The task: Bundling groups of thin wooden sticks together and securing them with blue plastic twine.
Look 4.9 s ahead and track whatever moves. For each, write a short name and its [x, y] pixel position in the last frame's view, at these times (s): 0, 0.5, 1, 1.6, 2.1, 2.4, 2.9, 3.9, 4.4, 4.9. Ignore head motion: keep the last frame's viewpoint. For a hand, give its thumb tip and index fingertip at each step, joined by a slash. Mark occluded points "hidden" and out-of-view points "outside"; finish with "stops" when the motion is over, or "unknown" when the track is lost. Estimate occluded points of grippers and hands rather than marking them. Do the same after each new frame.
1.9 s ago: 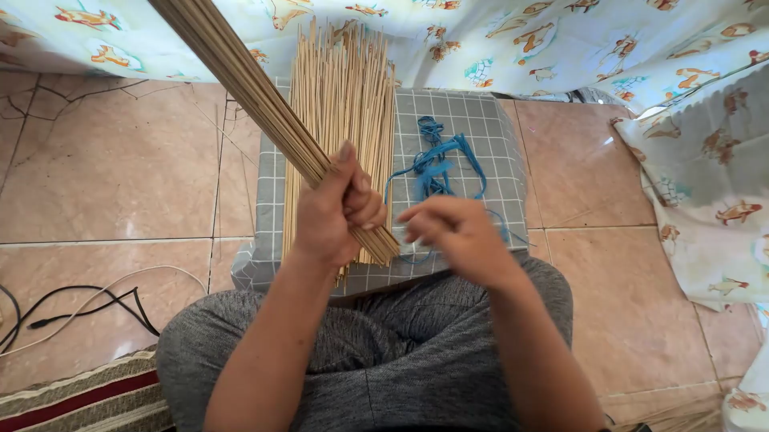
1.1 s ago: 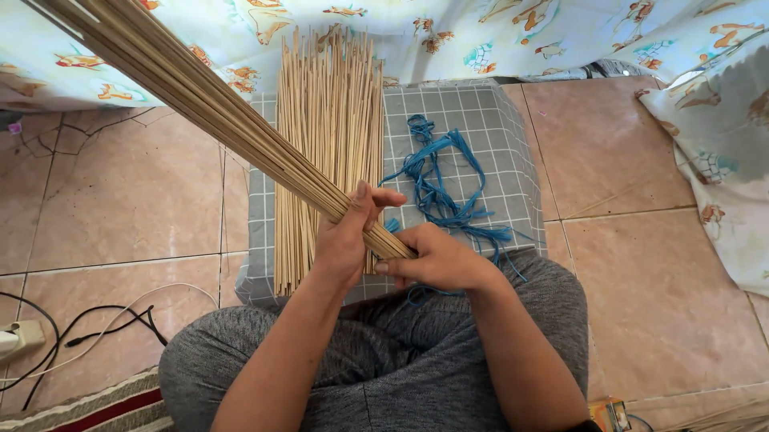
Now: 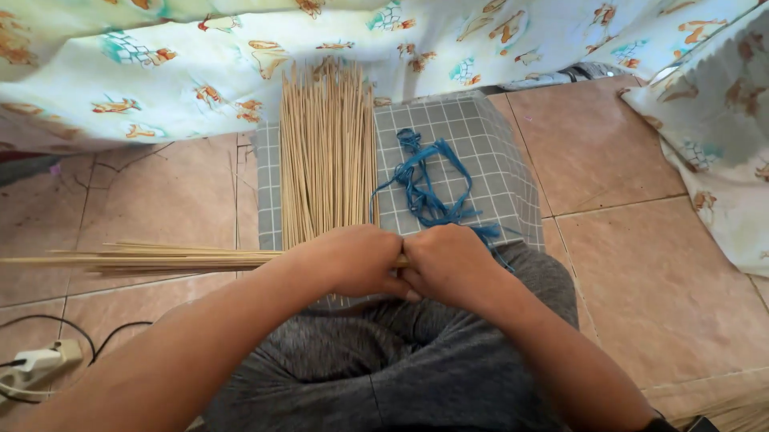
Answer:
bundle of thin wooden sticks: [234, 258] [227, 244] [266, 257] [232, 249] [257, 261] [243, 241] [236, 278] [238, 292] [218, 291] [202, 305]
strand of blue plastic twine: [429, 252] [442, 196] [447, 195] [452, 184] [414, 190] [381, 201] [432, 255] [444, 272] [444, 306] [424, 319]
left hand: [414, 300]/[384, 275] [417, 282]/[403, 196] [421, 271]/[400, 267] [421, 265]/[415, 215] [423, 242]/[399, 245] [389, 212]/[354, 220] [400, 282]/[403, 272] [384, 286]/[377, 284] [399, 293]/[384, 304] [383, 308]/[369, 318]
right hand: [407, 274]/[420, 262] [468, 234]/[399, 208] [449, 259]/[411, 211] [442, 208]/[423, 209] [473, 211]/[493, 143] [435, 266]/[417, 256] [441, 190]/[432, 185] [427, 249]/[425, 251] [444, 213]/[431, 201] [422, 231]/[412, 221]

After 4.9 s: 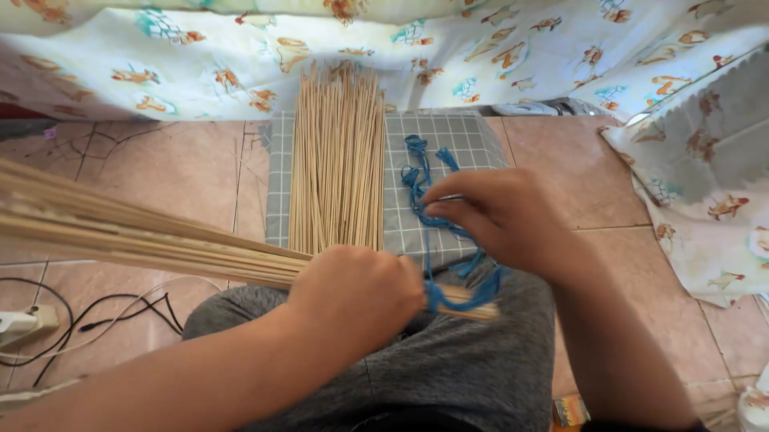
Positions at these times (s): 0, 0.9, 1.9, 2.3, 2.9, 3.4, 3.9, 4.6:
bundle of thin wooden sticks: [234, 258] [235, 227] [249, 243] [249, 258] [356, 318] [381, 291] stops
strand of blue plastic twine: [433, 292] [436, 271] [457, 258] [438, 288] [401, 205] [400, 211] [402, 206] [403, 204]
left hand: [395, 280]/[381, 289] [396, 263]/[382, 268] [405, 257]/[398, 263] [396, 279]/[385, 287] [403, 207]/[411, 208] [390, 192]/[396, 188] [392, 195]/[396, 188] [404, 205]/[406, 191]
right hand: [439, 213]/[431, 203] [474, 226]/[474, 220] [449, 226]/[451, 238] [448, 237]/[447, 253] [410, 222]/[423, 242] [404, 199]/[417, 228] [418, 208]/[404, 195] [391, 202]/[386, 199]

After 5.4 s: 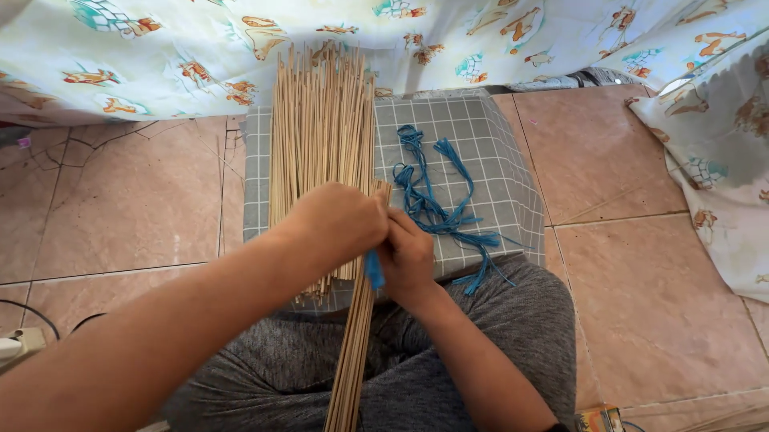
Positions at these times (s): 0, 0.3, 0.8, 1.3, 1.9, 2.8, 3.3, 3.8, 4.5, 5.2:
bundle of thin wooden sticks: [358, 324] [358, 320] [340, 318] [333, 319] [339, 316] [338, 317] [333, 319] [335, 321] [331, 324] [326, 325]
strand of blue plastic twine: [373, 258] [383, 239] [351, 231] [346, 230] [364, 214] [362, 212] [352, 220] [349, 228] [344, 227] [339, 226]
left hand: [353, 217]/[368, 207] [355, 217]/[359, 209] [335, 213]/[338, 223] [327, 225]/[341, 223] [344, 213]/[351, 209] [344, 214]/[346, 223] [340, 214]/[342, 208] [333, 227]/[352, 227] [333, 224]/[347, 226] [319, 218]/[334, 219]
right hand: [370, 224]/[362, 216] [367, 223]/[368, 214] [347, 225]/[346, 218] [354, 228]/[343, 219] [358, 200]/[356, 195] [361, 200]/[351, 193] [368, 223]/[398, 146] [363, 224]/[379, 178] [353, 224]/[348, 220] [369, 222]/[379, 255]

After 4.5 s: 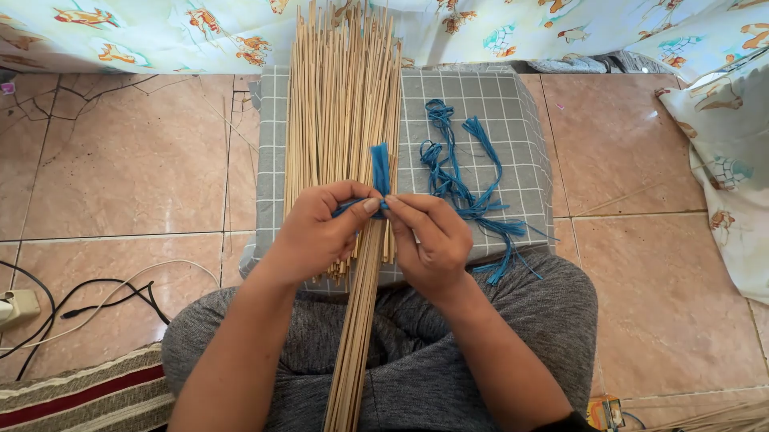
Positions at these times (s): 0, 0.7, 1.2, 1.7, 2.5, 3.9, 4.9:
bundle of thin wooden sticks: [361, 306] [354, 307] [358, 311] [355, 316] [583, 159] [520, 115] [507, 125]
strand of blue plastic twine: [380, 206] [372, 205] [374, 208] [371, 205] [654, 285] [541, 189] hidden
tangle of blue twine strands: [463, 182] [463, 182] [463, 182] [463, 182] [463, 182] [432, 165] [433, 167]
left hand: [368, 203]/[381, 205] [355, 195]/[370, 196] [346, 183]/[351, 196] [349, 192]/[361, 203] [235, 159]/[242, 152] [457, 221]/[440, 190] [310, 179]/[284, 158]
right hand: [391, 204]/[387, 199] [405, 203]/[411, 238] [410, 204]/[423, 236] [378, 210]/[359, 205] [626, 287]/[650, 284] [517, 185]/[536, 187] [474, 185]/[494, 164]

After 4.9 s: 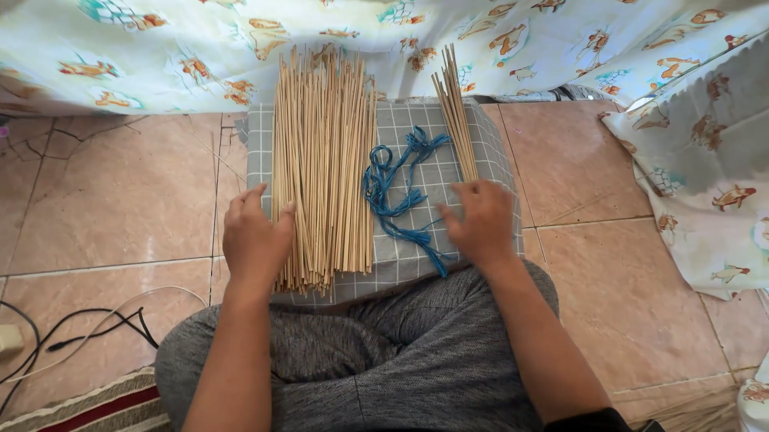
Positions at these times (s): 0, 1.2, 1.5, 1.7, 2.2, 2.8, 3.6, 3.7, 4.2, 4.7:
tangle of blue twine strands: [400, 190] [418, 178] [411, 173] stops
bundle of thin wooden sticks: hidden hidden hidden hidden [287, 180] [280, 175] [297, 174] [302, 173] [306, 170] [311, 169]
left hand: [288, 206]/[264, 188] [293, 207]/[261, 195] [286, 214]/[270, 210] [300, 205]/[275, 204] [304, 206]/[274, 201] [290, 196]/[284, 187] [312, 185]/[309, 179] [317, 187]/[313, 181] [317, 187]/[320, 169] [324, 189]/[330, 181]
right hand: [437, 204]/[452, 184] [398, 219]/[414, 206] [394, 219]/[408, 206] [396, 219]/[409, 206] [401, 218]/[411, 206] [405, 220]/[411, 209] [402, 219]/[407, 208] [402, 219]/[407, 208] [353, 213]/[358, 192] [342, 196]/[341, 181]

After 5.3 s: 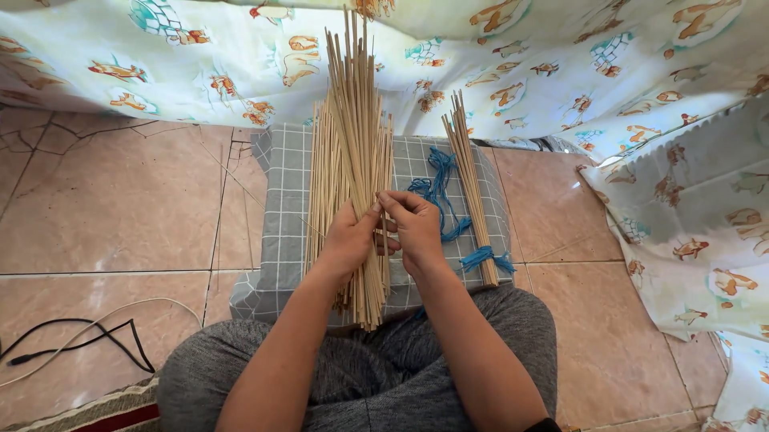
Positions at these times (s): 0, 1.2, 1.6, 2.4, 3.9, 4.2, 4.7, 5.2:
bundle of thin wooden sticks: [361, 180] [479, 178] [517, 182] [548, 197] [533, 187] [518, 188] [515, 180] [510, 171]
short wooden stick piece: hidden [361, 273] [339, 245] [401, 234] [422, 220] [417, 216] hidden hidden
left hand: [379, 206]/[386, 207] [331, 272]/[342, 255] [342, 249]/[345, 249] [387, 239]/[382, 259] [423, 230]/[429, 222] [419, 228]/[424, 221] [427, 241]/[423, 215] [442, 261]/[427, 192]
right hand: [381, 198]/[379, 195] [442, 181]/[433, 168] [471, 184]/[465, 166] [488, 195]/[487, 177] [472, 183]/[467, 189] [433, 202]/[437, 212] [440, 203]/[434, 200] [439, 203]/[431, 222]

